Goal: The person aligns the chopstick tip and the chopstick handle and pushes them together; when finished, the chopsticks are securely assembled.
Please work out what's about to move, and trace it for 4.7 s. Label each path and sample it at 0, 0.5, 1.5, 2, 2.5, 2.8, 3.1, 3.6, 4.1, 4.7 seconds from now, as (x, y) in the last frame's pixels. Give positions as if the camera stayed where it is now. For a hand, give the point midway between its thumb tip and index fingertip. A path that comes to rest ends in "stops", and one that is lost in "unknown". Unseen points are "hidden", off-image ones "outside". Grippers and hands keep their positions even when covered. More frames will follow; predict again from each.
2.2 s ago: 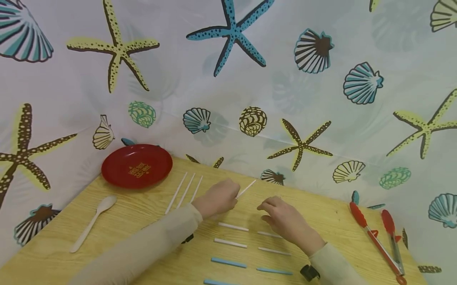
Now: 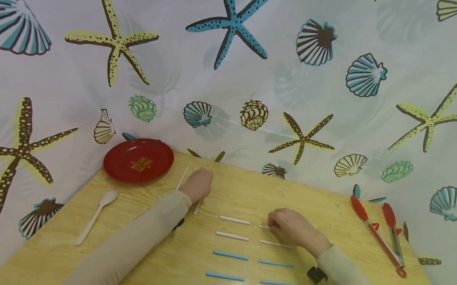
white chopstick handle: (235, 220) (235, 220) (237, 221) (241, 204) (247, 195) (247, 196) (248, 198) (249, 200) (249, 202) (252, 203)
white chopstick tip: (270, 228) (270, 228) (272, 228) (276, 212) (274, 201) (273, 201) (274, 203) (274, 204) (274, 206) (274, 200)
left hand: (198, 180) (219, 189) (228, 214) (232, 198) (238, 193) (238, 193) (239, 194) (239, 197) (239, 199) (243, 199)
right hand: (254, 219) (253, 218) (254, 218) (256, 205) (254, 196) stops

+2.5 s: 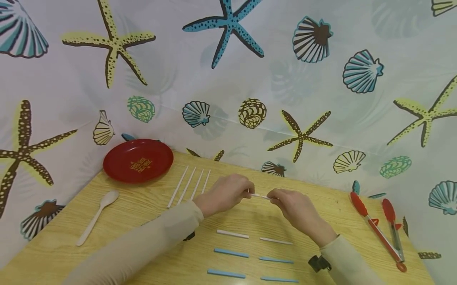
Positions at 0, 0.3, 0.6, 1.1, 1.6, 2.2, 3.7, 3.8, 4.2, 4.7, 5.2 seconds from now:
white chopstick handle: (246, 193) (247, 194) (247, 196) (248, 198) (248, 200) (251, 201) (209, 205) (209, 204) stops
white chopstick tip: (273, 199) (272, 199) (273, 201) (273, 201) (273, 203) (273, 197) (216, 182) stops
left hand: (238, 191) (238, 191) (239, 193) (239, 195) (238, 198) (242, 197) (204, 184) (204, 184) (204, 183) (204, 182) (220, 192)
right hand: (254, 194) (253, 194) (254, 195) (255, 197) (254, 198) (254, 195) (251, 230) stops

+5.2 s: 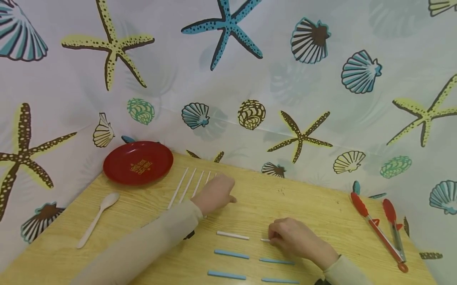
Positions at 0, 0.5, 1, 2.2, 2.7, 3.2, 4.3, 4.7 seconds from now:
white chopstick handle: (233, 235) (233, 235) (235, 236) (245, 207) (247, 206) (248, 205) (248, 206) (248, 208)
white chopstick tip: (271, 241) (271, 241) (274, 241) (282, 210) (276, 209) stops
left hand: (220, 194) (224, 222) (226, 228) (237, 204) (241, 202) (239, 200) (235, 201) (238, 204)
right hand: (255, 231) (255, 231) (255, 232) (260, 204) (255, 204) stops

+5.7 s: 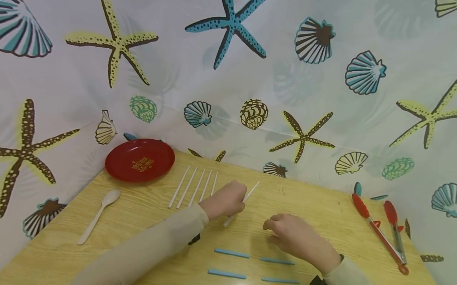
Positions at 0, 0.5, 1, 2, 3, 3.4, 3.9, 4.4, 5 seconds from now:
white chopstick handle: (233, 215) (225, 206) (220, 205) stops
white chopstick tip: (251, 191) (235, 184) (226, 185) stops
blue chopstick handle: (232, 253) (232, 253) (232, 253) (232, 253) (235, 252) (240, 233) (246, 211) stops
blue chopstick tip: (277, 260) (277, 260) (277, 260) (277, 260) (274, 259) (274, 245) (281, 215) stops
left hand: (225, 199) (218, 190) (213, 188) (229, 232) (224, 240) (228, 222) (235, 206) (237, 206) (238, 204)
right hand: (251, 226) (256, 248) (258, 248) (257, 249) (260, 247) (256, 236) (260, 210) stops

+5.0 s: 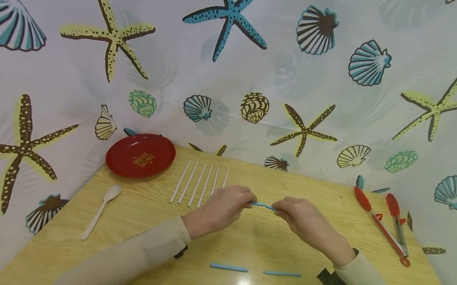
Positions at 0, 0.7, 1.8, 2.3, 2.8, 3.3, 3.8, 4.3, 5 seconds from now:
blue chopstick handle: (249, 203) (251, 205) (250, 206) (243, 200) (235, 202) (232, 203) (231, 204) (230, 202) (233, 197)
blue chopstick tip: (278, 210) (278, 210) (277, 206) (270, 194) (249, 177) (239, 177) (236, 180) stops
left hand: (239, 199) (238, 197) (240, 200) (236, 197) (227, 188) (220, 187) (222, 186) (220, 183) (231, 217)
right hand: (258, 205) (258, 206) (255, 202) (254, 204) (252, 248) (258, 257) (259, 258) stops

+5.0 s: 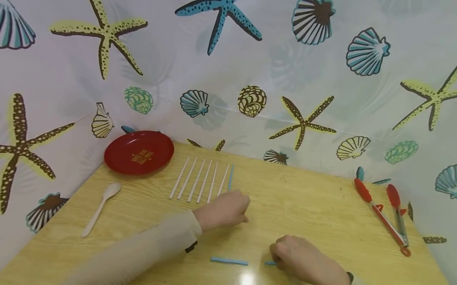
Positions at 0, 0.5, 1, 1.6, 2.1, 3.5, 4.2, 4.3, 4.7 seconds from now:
blue chopstick handle: (229, 260) (229, 260) (233, 259) (236, 243) (241, 212) (249, 208) (247, 208) (246, 210) (243, 220)
blue chopstick tip: (278, 264) (278, 263) (277, 264) (277, 251) (279, 220) (276, 210) (274, 209) (274, 208) (264, 201)
left hand: (230, 212) (220, 253) (219, 249) (223, 232) (229, 207) (235, 201) (229, 202) (230, 204) (233, 212)
right hand: (261, 251) (261, 250) (261, 250) (260, 238) (257, 213) (258, 206) (254, 204) (255, 203) (249, 197)

